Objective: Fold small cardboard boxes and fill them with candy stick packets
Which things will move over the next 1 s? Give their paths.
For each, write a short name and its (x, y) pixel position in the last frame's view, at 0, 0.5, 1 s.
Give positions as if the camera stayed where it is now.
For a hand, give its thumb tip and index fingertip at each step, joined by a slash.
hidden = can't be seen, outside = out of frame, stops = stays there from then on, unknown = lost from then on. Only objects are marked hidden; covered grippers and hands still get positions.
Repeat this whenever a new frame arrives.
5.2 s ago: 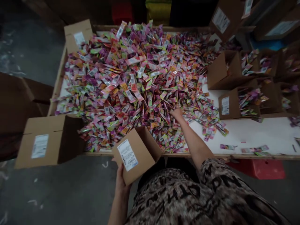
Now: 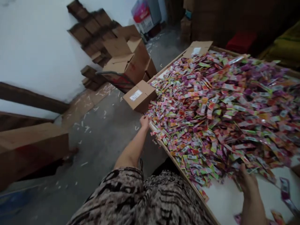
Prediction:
small cardboard box with white label: (140, 97) (136, 94) (159, 112)
left hand: (148, 116)/(150, 117) (137, 104)/(133, 104) (147, 125)/(148, 120)

